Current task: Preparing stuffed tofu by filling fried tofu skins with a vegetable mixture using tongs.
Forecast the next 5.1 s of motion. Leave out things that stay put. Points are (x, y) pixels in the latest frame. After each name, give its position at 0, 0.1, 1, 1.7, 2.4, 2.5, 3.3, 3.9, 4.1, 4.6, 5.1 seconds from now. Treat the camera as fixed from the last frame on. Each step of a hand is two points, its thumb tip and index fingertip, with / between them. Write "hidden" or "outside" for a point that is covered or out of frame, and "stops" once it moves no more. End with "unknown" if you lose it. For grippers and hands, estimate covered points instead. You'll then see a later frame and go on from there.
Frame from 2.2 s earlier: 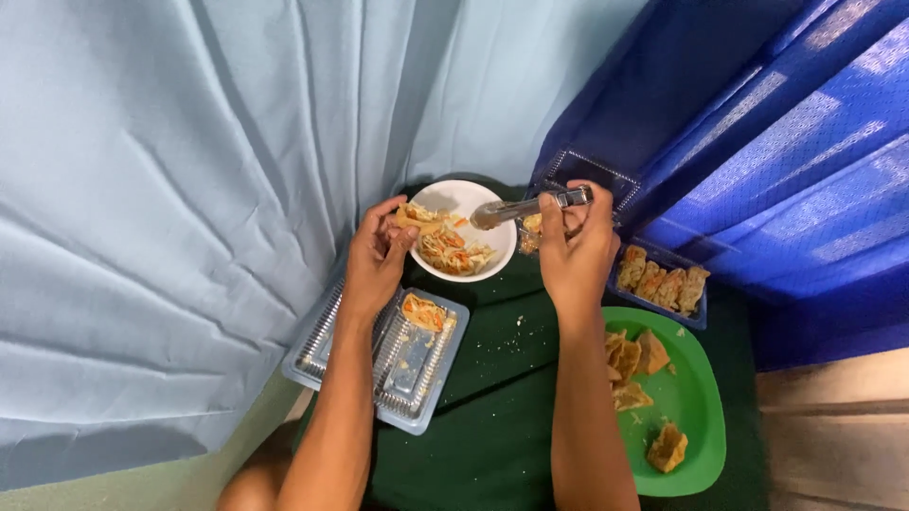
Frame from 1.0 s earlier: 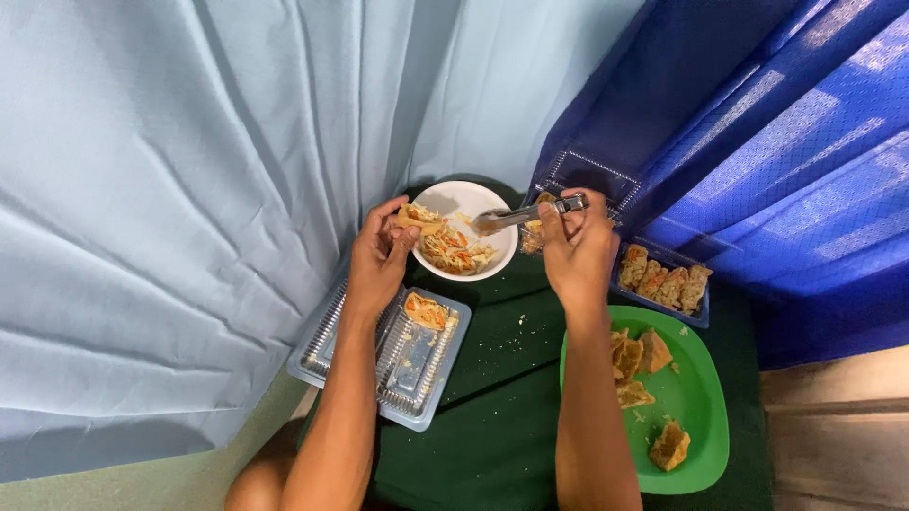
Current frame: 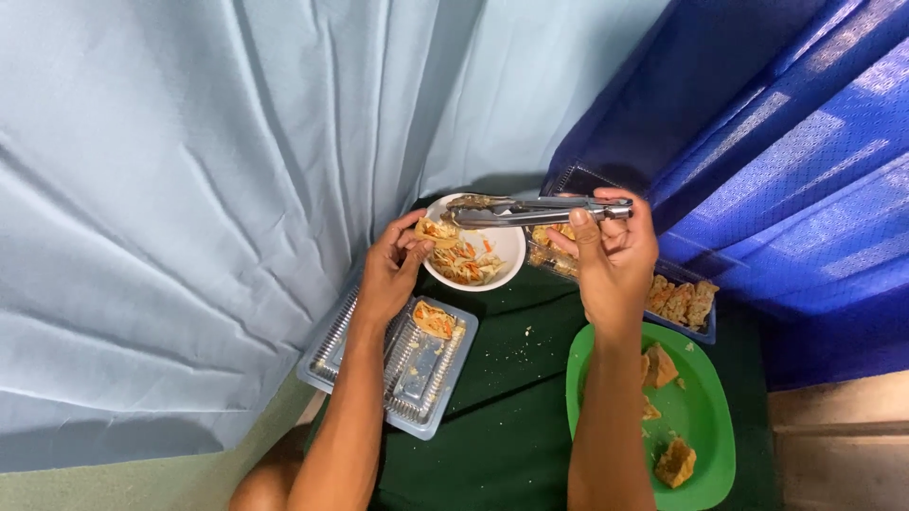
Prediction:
metal tongs: (537, 212) (533, 212) (535, 214) (544, 212) (538, 208) (539, 208) (528, 215) (524, 222) (521, 222) (564, 219) (528, 227)
right hand: (581, 213)/(599, 194) (577, 212)/(594, 195) (583, 209)/(598, 196) (594, 208)/(611, 194) (585, 208)/(604, 191) (589, 208)/(608, 193) (572, 214)/(590, 195) (569, 216)/(583, 200) (565, 217)/(576, 202) (606, 212)/(625, 199) (540, 220)/(554, 204)

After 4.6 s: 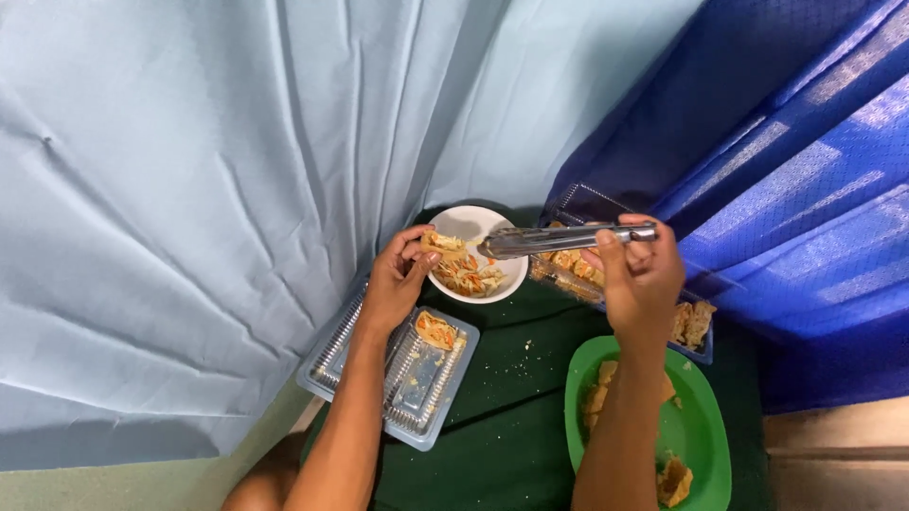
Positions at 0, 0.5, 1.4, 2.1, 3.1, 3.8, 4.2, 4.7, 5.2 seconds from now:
metal tongs: (565, 238) (531, 244) (509, 237) (502, 263) (530, 273) (525, 270) (518, 273) (537, 272) (527, 238)
right hand: (607, 233)/(624, 221) (542, 238)/(556, 224) (519, 242)/(532, 222) (510, 257)/(522, 238) (548, 270)/(569, 254) (543, 278)/(563, 266) (533, 279)/(555, 268) (549, 281)/(568, 264) (528, 231)/(544, 208)

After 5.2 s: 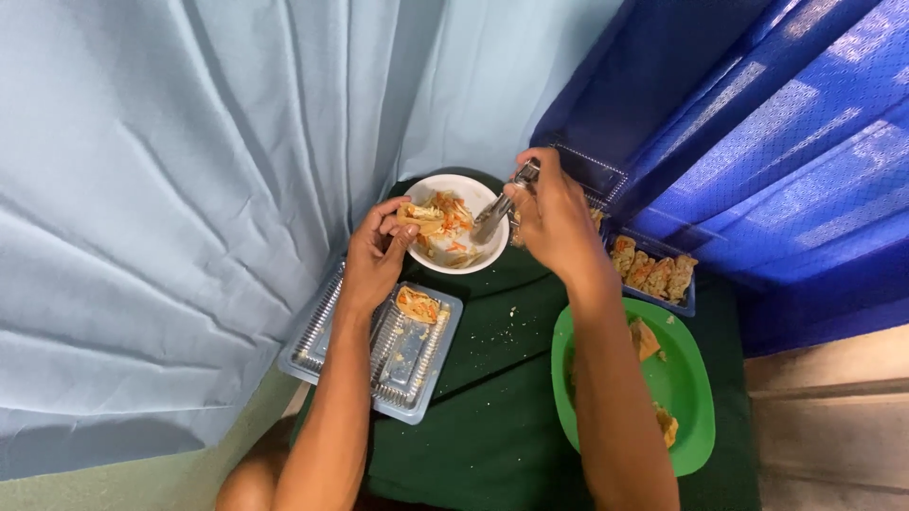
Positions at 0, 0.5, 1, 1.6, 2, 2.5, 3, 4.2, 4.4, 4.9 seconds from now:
metal tongs: (504, 200) (515, 212) (516, 228) (525, 217) (524, 215) (509, 221) (527, 220) (506, 224) (500, 225) (483, 224)
right hand: (505, 192)/(520, 168) (541, 187)/(552, 173) (556, 209)/(566, 202) (582, 221)/(596, 208) (584, 222)/(600, 209) (565, 217)/(578, 208) (585, 218)/(603, 210) (507, 229)/(526, 218) (505, 230)/(526, 218) (485, 230)/(505, 214)

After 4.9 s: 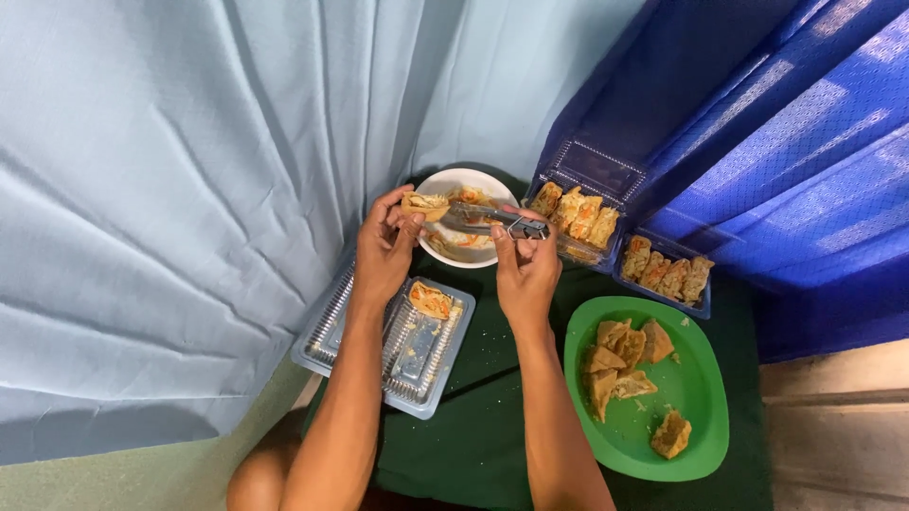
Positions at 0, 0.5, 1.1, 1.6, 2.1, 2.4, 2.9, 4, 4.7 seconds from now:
metal tongs: (496, 219) (492, 221) (506, 227) (528, 214) (527, 212) (520, 214) (517, 220) (537, 219) (534, 223)
left hand: (420, 215)/(411, 188) (421, 216)/(412, 189) (419, 217)/(410, 190) (427, 221)/(423, 191) (430, 222)/(427, 192) (432, 223)/(428, 195) (435, 227)/(433, 201) (435, 225)/(431, 201) (423, 216)/(416, 192)
right hand: (497, 224)/(519, 208) (501, 231)/(519, 211) (526, 226)/(540, 217) (578, 220)/(583, 212) (575, 219)/(579, 211) (573, 217)/(571, 226) (561, 213)/(564, 227) (581, 219)/(590, 224) (560, 219)/(582, 219)

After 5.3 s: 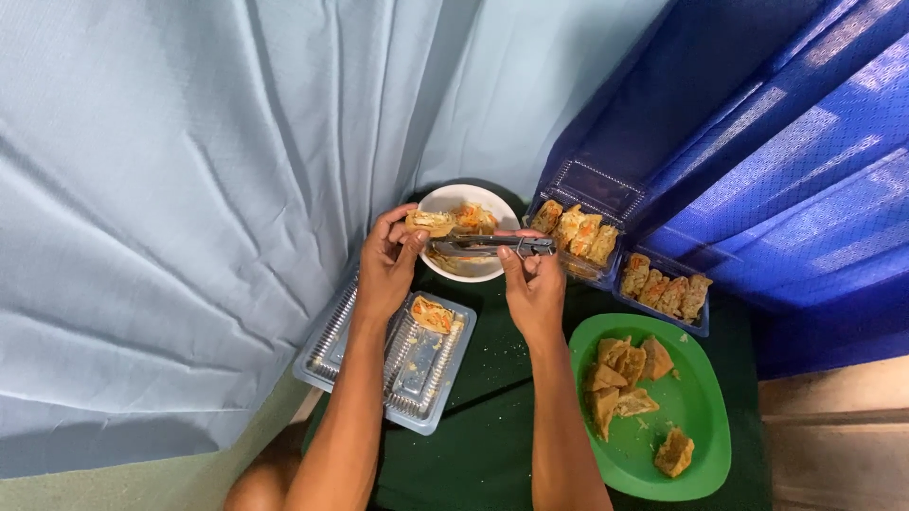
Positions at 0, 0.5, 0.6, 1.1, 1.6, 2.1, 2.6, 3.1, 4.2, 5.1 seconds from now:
metal tongs: (493, 246) (512, 245) (509, 244) (545, 237) (522, 231) (524, 229) (516, 239) (544, 240) (551, 237) (517, 238)
left hand: (424, 230)/(417, 206) (424, 230)/(418, 206) (425, 230)/(418, 205) (427, 233)/(421, 208) (436, 238)/(430, 211) (433, 238)/(429, 212) (436, 244)/(433, 217) (428, 235)/(422, 211) (432, 235)/(424, 214) (436, 242)/(433, 217)
right hand: (502, 247)/(515, 234) (523, 242)/(541, 230) (520, 243)/(540, 230) (571, 235)/(586, 230) (562, 236)/(573, 230) (576, 236)/(580, 231) (560, 235)/(558, 249) (582, 238)/(590, 243) (588, 235)/(600, 233) (562, 237)/(563, 247)

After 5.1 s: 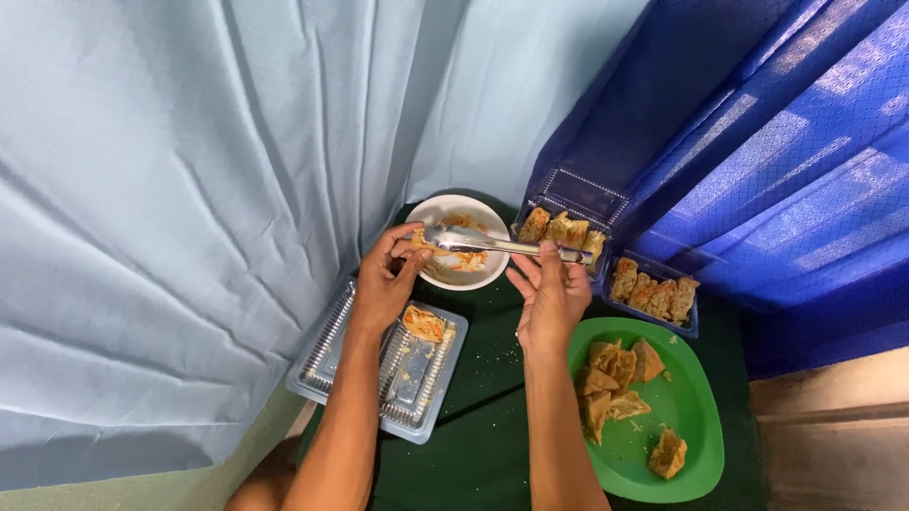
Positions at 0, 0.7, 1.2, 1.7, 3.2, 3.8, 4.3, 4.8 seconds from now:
metal tongs: (507, 246) (505, 247) (520, 237) (504, 231) (507, 223) (526, 231) (527, 239) (519, 245)
left hand: (427, 252)/(423, 227) (418, 243)/(410, 221) stops
right hand: (550, 243)/(552, 253) (508, 241)/(533, 232) (541, 239)/(564, 234) (516, 227)/(540, 224) (540, 216)/(557, 207) (571, 234)/(578, 241) (546, 240)/(570, 237) (537, 240)/(559, 232)

